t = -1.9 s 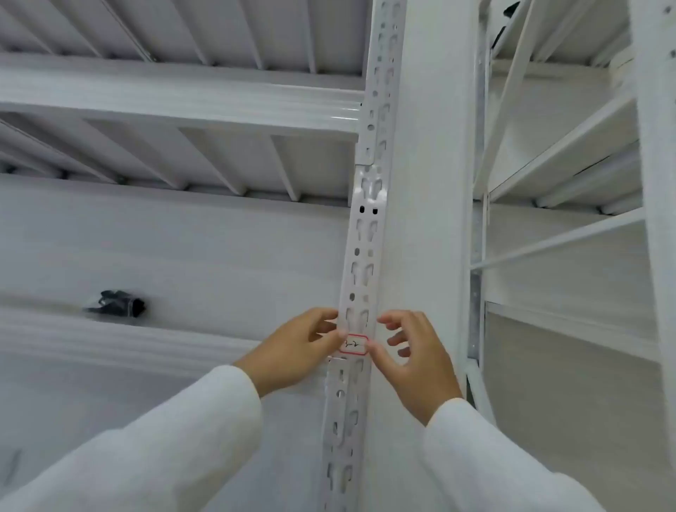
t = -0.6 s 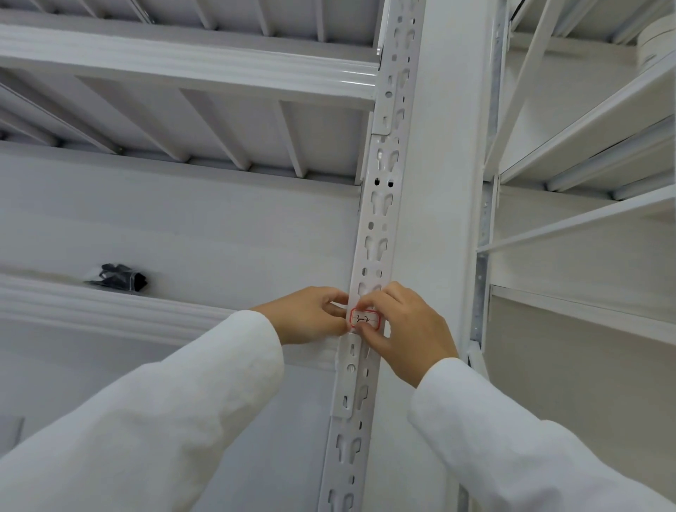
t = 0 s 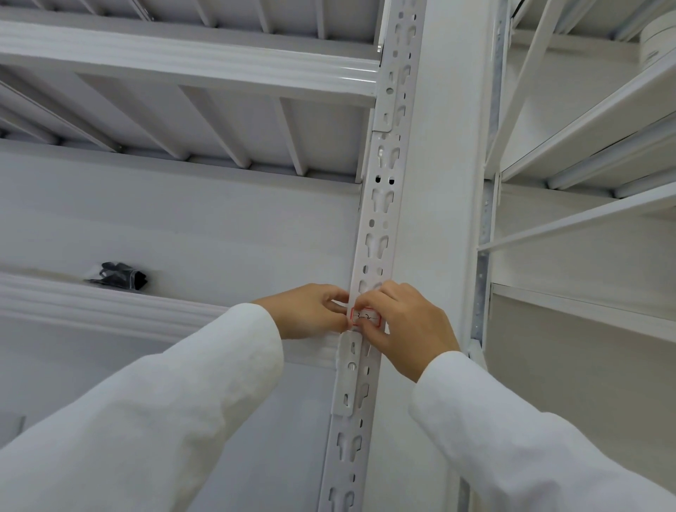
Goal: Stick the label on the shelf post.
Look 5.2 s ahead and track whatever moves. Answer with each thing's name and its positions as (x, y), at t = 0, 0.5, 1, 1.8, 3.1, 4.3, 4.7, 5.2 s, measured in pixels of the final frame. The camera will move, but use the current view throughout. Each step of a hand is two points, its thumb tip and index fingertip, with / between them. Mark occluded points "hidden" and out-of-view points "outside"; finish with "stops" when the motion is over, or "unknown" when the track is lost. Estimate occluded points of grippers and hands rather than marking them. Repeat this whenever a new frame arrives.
right hand: (360, 321)/(358, 316) (355, 311)/(354, 304) (360, 325)/(361, 317) (373, 331)/(370, 308) (379, 320)/(395, 304) (378, 320)/(390, 309) (359, 318)/(366, 297) (346, 309)/(355, 287)

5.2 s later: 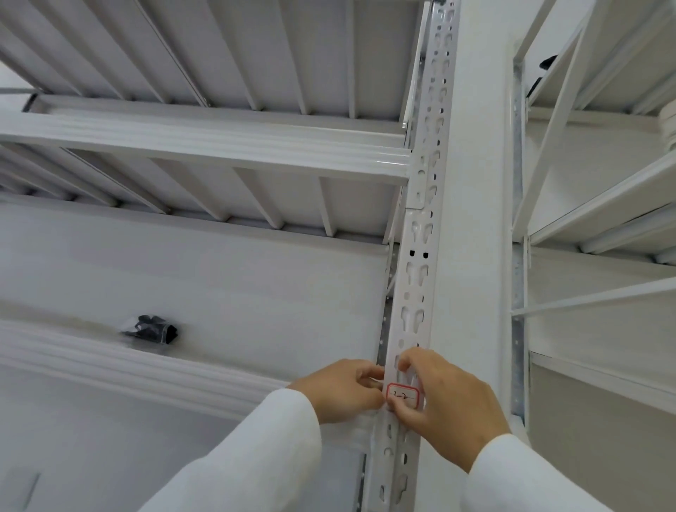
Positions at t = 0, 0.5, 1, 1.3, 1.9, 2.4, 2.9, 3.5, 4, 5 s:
left hand: (386, 403)/(404, 389) (370, 397)/(396, 385) stops
right hand: (383, 388)/(392, 363) (382, 388)/(395, 369) (380, 386)/(390, 363) (382, 383)/(390, 360) (383, 382)/(394, 371) (384, 388)/(394, 374) (386, 382)/(397, 375) (387, 382)/(400, 375) (384, 383)/(398, 375) (399, 374)/(419, 365)

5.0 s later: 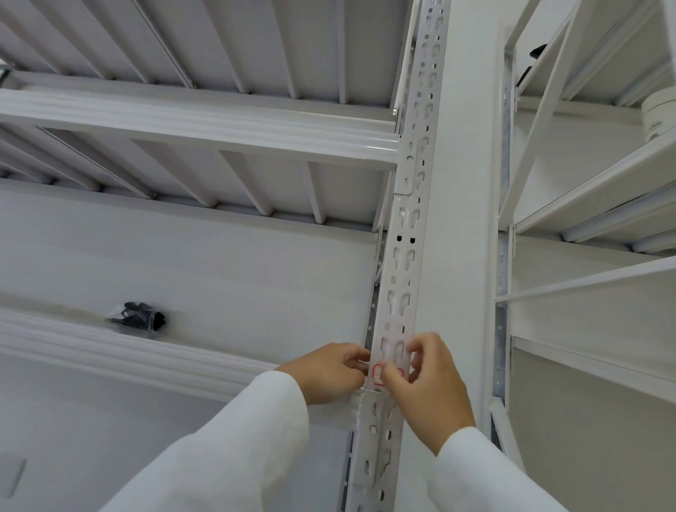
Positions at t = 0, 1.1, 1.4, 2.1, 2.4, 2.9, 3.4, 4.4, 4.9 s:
right hand: (385, 355)/(404, 346) (373, 357)/(388, 352) (371, 356)/(392, 357) (373, 358)/(394, 355) (393, 366)/(396, 344) (402, 384)/(400, 373) (401, 381)/(418, 379) (396, 370)/(424, 378) (398, 375)/(418, 381)

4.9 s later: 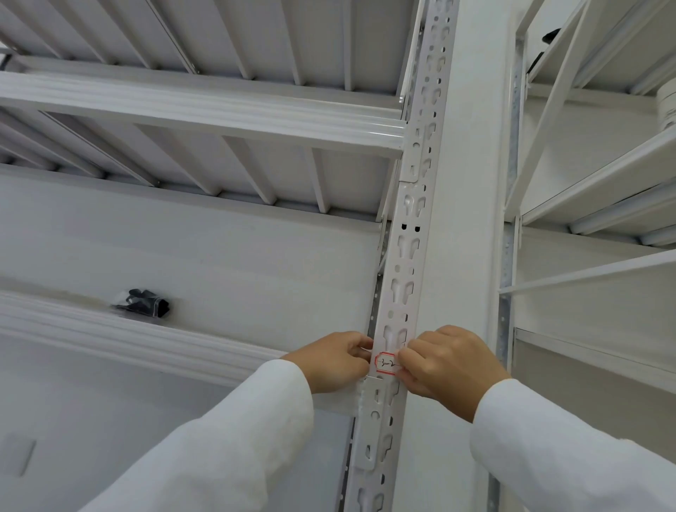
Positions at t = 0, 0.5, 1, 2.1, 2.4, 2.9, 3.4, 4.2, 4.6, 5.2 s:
right hand: (400, 363)/(420, 369) (412, 362)/(412, 357) (387, 371)/(396, 353) (397, 358)/(400, 362) (397, 358)/(399, 365) (402, 356)/(400, 360) (394, 364)/(397, 360) (396, 362)/(396, 358) (397, 366)/(396, 378) (383, 384)/(384, 365)

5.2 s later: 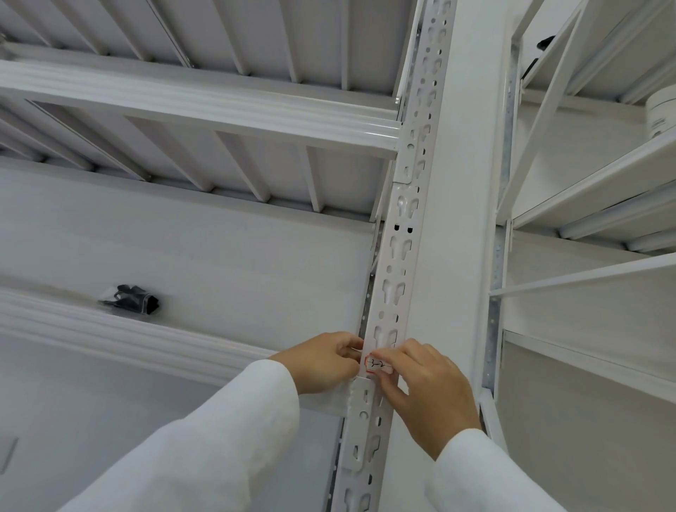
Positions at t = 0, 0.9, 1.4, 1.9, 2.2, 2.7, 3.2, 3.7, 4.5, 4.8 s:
right hand: (373, 384)/(373, 365) (368, 353)/(368, 348) (366, 343)/(365, 344) (377, 350)/(377, 348) (389, 360)/(375, 354) (385, 355)/(371, 351) (374, 352)/(368, 346) (376, 349)/(375, 357) (385, 348)/(382, 357) (383, 348)/(379, 352)

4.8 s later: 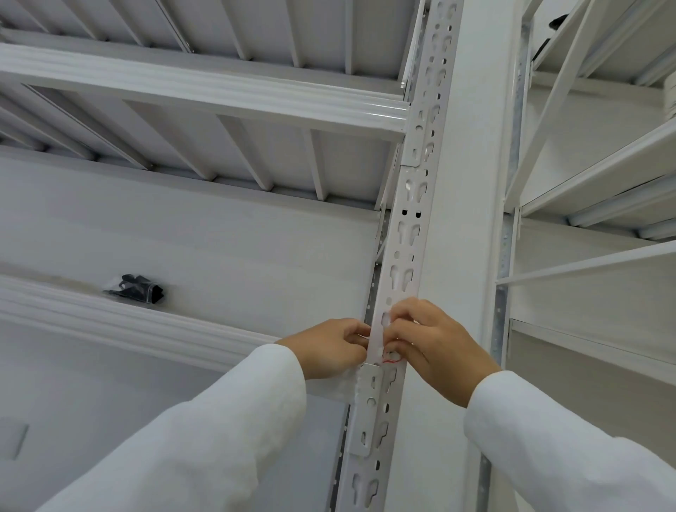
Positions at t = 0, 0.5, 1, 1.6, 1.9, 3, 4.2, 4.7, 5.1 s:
small white label with red border: (392, 354) (394, 354) (397, 354) (393, 353) (394, 352) (394, 312) (359, 297) (358, 300) (363, 305)
left hand: (354, 357)/(377, 342) (356, 359)/(377, 344) (358, 357)/(379, 342) (356, 355)/(378, 341) (358, 358)/(380, 341) (369, 362)/(390, 342) (369, 297)/(369, 316) (363, 304)/(368, 315) (359, 319)/(374, 317)
right hand: (391, 334)/(387, 338) (393, 340)/(395, 347) (397, 340)/(396, 343) (400, 344)/(381, 322) (413, 342)/(396, 343) (402, 311)/(399, 318) (404, 351)/(419, 341) (400, 337)/(414, 357) (408, 345)/(422, 362)

